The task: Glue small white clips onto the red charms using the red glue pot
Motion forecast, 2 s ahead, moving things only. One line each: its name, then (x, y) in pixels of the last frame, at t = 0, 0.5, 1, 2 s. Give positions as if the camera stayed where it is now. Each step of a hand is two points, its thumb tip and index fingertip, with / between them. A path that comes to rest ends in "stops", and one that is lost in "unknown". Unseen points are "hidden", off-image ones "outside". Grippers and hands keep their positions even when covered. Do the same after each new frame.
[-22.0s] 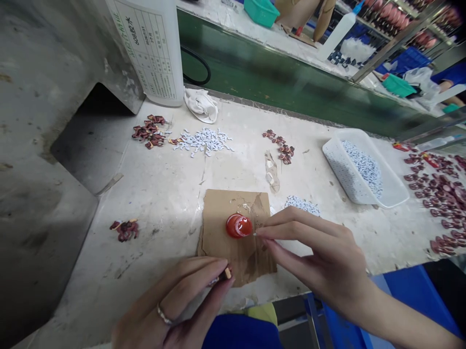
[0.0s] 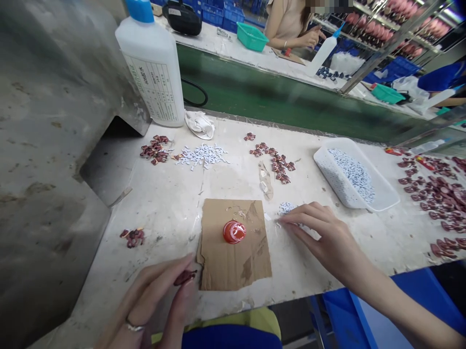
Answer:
right hand: (289, 223)/(280, 223) (283, 226)/(273, 226) (270, 235)/(262, 237) (294, 238)/(280, 236)

